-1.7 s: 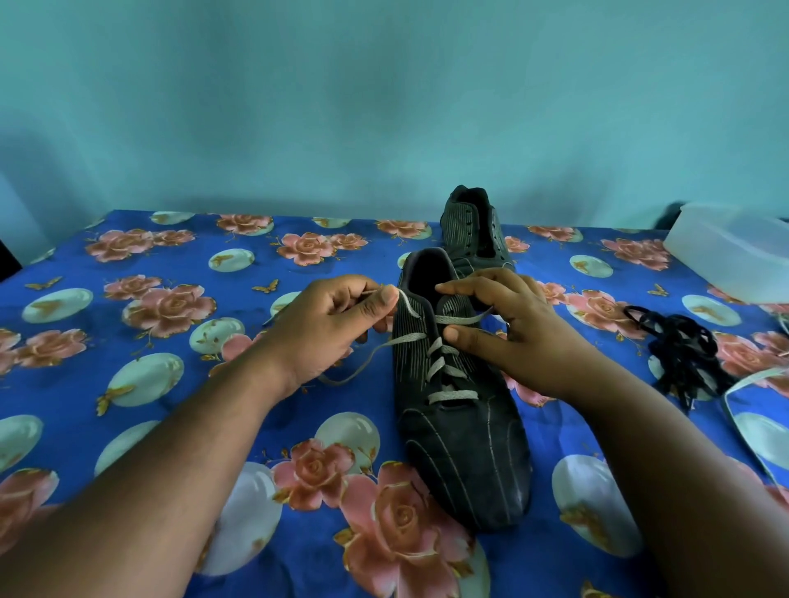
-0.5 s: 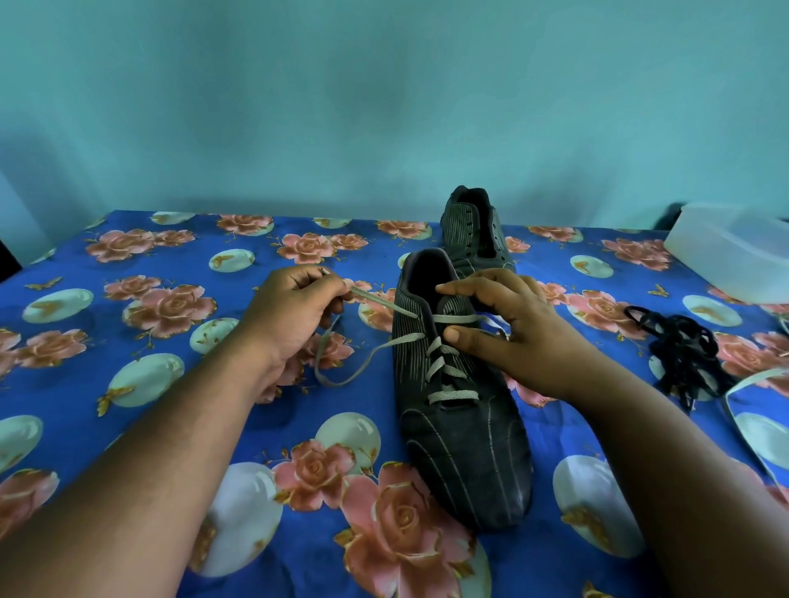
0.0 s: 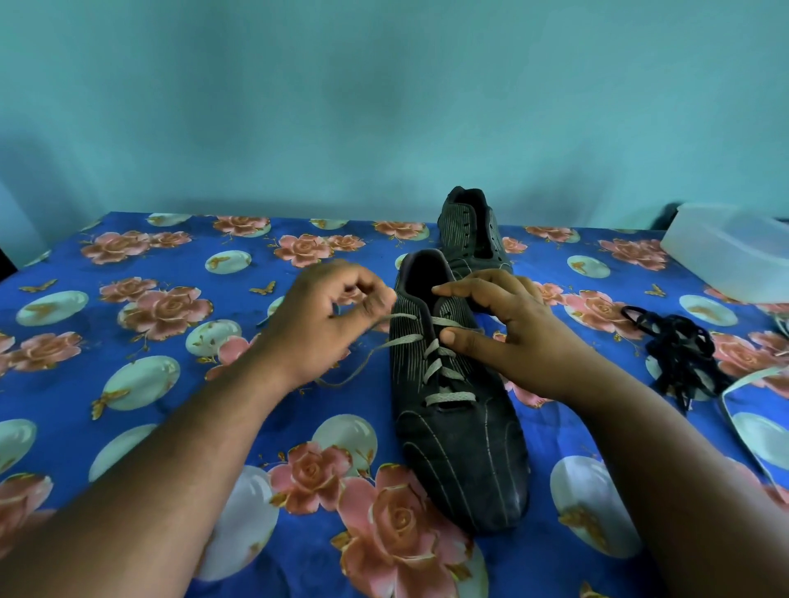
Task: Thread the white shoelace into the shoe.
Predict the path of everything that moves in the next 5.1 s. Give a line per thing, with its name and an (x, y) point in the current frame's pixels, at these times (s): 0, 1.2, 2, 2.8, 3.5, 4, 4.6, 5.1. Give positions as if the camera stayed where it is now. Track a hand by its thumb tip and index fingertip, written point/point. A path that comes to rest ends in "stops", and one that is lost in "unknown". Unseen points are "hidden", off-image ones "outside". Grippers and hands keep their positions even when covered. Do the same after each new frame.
left hand: (396, 293)/(386, 298) (405, 310)/(391, 324) (412, 320)/(396, 322) (378, 309)/(377, 326) (391, 281)/(387, 319) (403, 308)/(400, 318) (411, 321)/(400, 323) (409, 321)/(400, 324)
right hand: (447, 333)/(438, 284) (448, 334)/(439, 286) (449, 335)/(441, 284) (440, 315)/(426, 293) (439, 330)/(430, 303) (441, 320)/(426, 318) (432, 327)/(428, 319) (436, 327)/(425, 315)

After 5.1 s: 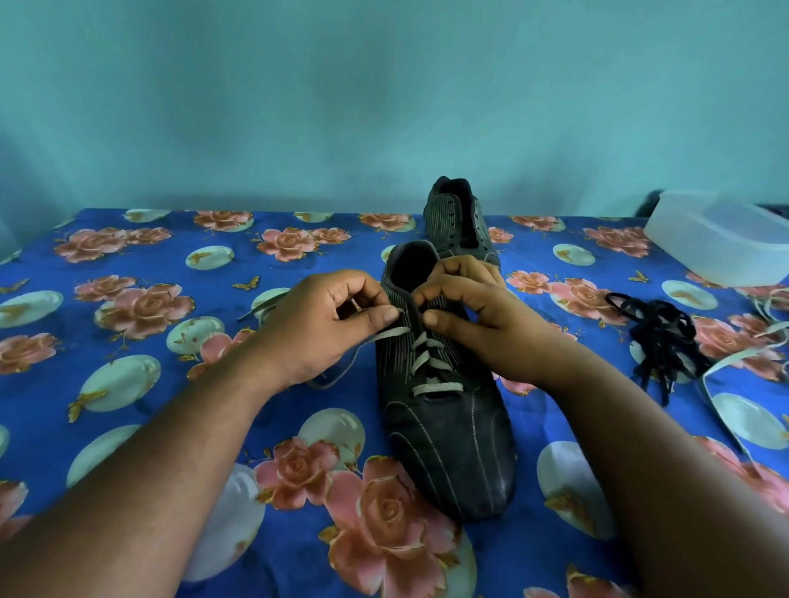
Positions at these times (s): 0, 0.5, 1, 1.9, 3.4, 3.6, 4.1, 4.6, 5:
white shoelace: (423, 344) (420, 340) (415, 324) (439, 312) (434, 338) stops
left hand: (394, 313)/(386, 316) (355, 300)/(350, 295) (391, 305)/(369, 349) (426, 324)/(417, 333) (425, 293)/(436, 280) (425, 294)/(433, 273) (424, 286)/(424, 288) (416, 283)/(418, 284) (425, 288)/(429, 282)
right hand: (422, 318)/(410, 306) (460, 305)/(439, 268) (400, 343)/(405, 308) (528, 249)/(527, 258) (444, 280)/(444, 285) (445, 285)/(447, 290) (445, 278)/(442, 284) (454, 293)/(433, 278) (452, 300)/(436, 283)

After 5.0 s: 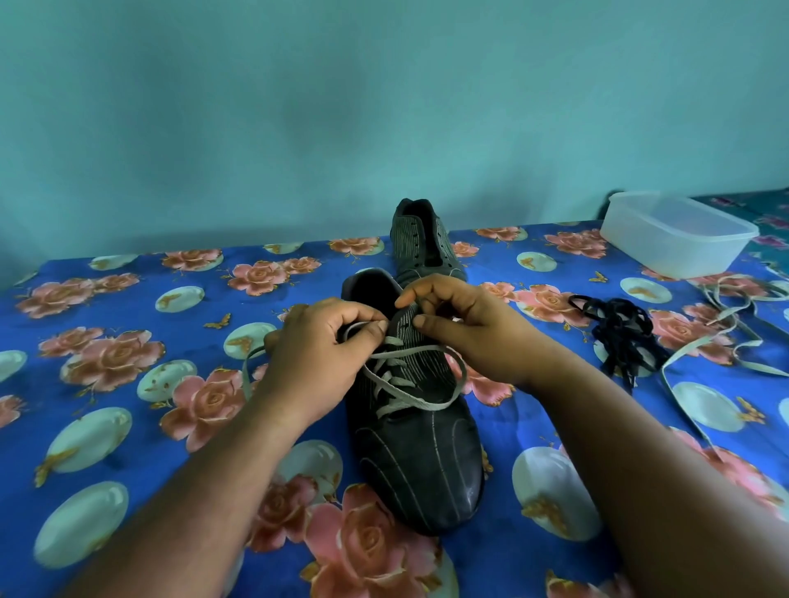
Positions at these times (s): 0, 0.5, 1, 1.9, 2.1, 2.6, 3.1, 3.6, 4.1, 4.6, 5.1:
left hand: (386, 314)/(391, 306) (387, 332)/(397, 326) (389, 327)/(395, 313) (367, 337)/(360, 352) (365, 336)/(359, 350) (367, 341)/(359, 353) (376, 339)/(355, 361) (371, 337)/(342, 363) (380, 337)/(354, 367) (380, 340)/(333, 371) (355, 337)/(340, 365)
right hand: (416, 320)/(399, 306) (415, 323)/(401, 304) (413, 337)/(413, 325) (502, 266)/(512, 252) (420, 328)/(421, 309) (513, 272)/(516, 276) (418, 326)/(423, 314) (426, 310)/(438, 312) (414, 324)/(422, 324) (417, 318)/(431, 322) (425, 325)/(475, 342)

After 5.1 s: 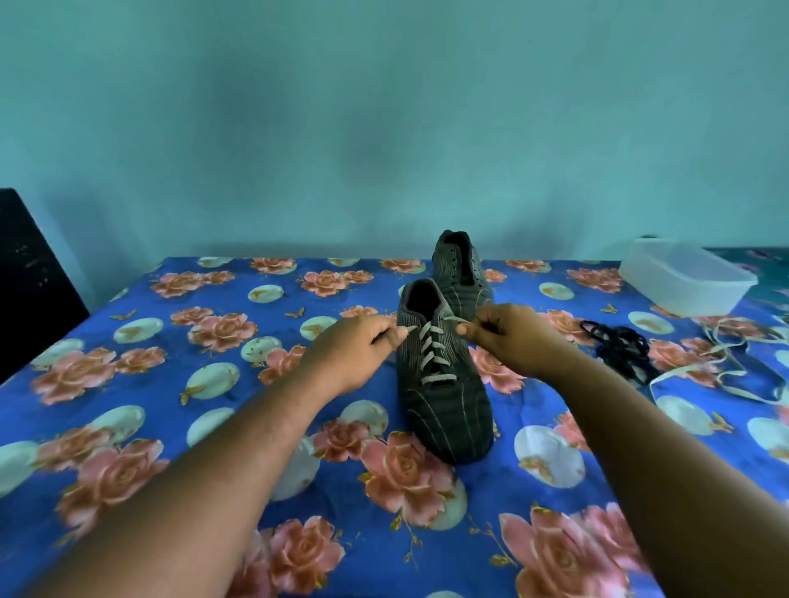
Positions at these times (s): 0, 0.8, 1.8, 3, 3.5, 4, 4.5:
white shoelace: (433, 348) (462, 425) (459, 462) (465, 471) (459, 452) (441, 382) (431, 360)
left hand: (407, 326)/(392, 348) (467, 528)/(489, 530) outside outside outside (408, 375)/(407, 371) (418, 329)/(423, 312)
right hand: (458, 324)/(495, 341) (507, 508)/(510, 564) outside outside outside (487, 373)/(501, 400) (432, 331)/(434, 327)

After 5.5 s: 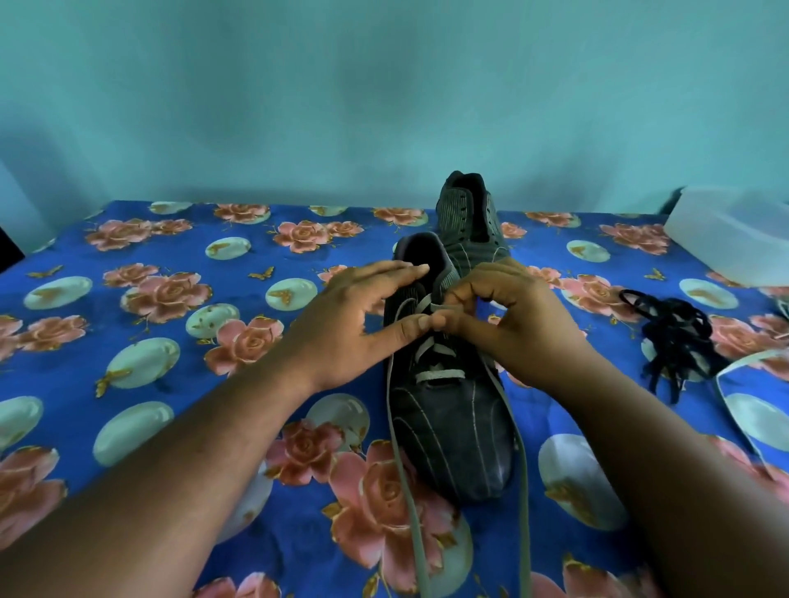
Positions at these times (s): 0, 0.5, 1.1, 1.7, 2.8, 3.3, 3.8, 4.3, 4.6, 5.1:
white shoelace: (434, 345) (437, 342) (449, 314) (440, 344) (470, 304) (465, 318) (440, 337) (439, 330) (433, 326) (430, 322)
left hand: (427, 320)/(425, 265) (432, 331)/(431, 269) (433, 330)/(432, 273) (434, 329)/(432, 274) (438, 331)/(435, 276) (427, 300)/(426, 280) (422, 309)/(420, 317) (426, 292)/(419, 313) (399, 284)/(397, 298) (360, 238)/(387, 286)
right hand: (432, 315)/(448, 315) (448, 300)/(457, 314) (529, 241)/(528, 265) (442, 303)/(456, 302) (586, 223)/(583, 225) (544, 266)/(567, 248) (477, 292)/(440, 272) stops

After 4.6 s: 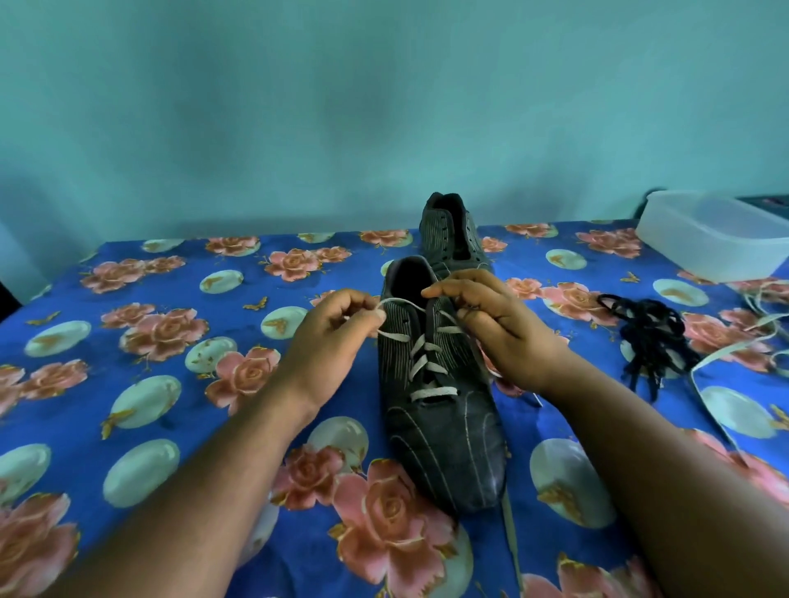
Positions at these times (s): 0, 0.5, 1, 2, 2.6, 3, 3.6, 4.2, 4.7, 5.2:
black shoe with white stitching: (438, 390) (437, 391) (437, 388) (437, 389) (431, 371) stops
left hand: (386, 309)/(386, 321) (346, 269)/(375, 312) (367, 292)/(364, 335) (255, 257)/(269, 269) (417, 351)/(396, 276) (418, 357)/(402, 279) stops
right hand: (462, 310)/(427, 293) (458, 312)/(424, 295) (459, 311)/(427, 295) (453, 312)/(427, 296) (422, 332)/(424, 323) (426, 336)/(429, 342) (413, 340)/(431, 343) (422, 331)/(433, 338) (434, 318)/(444, 331) (430, 317)/(439, 314)

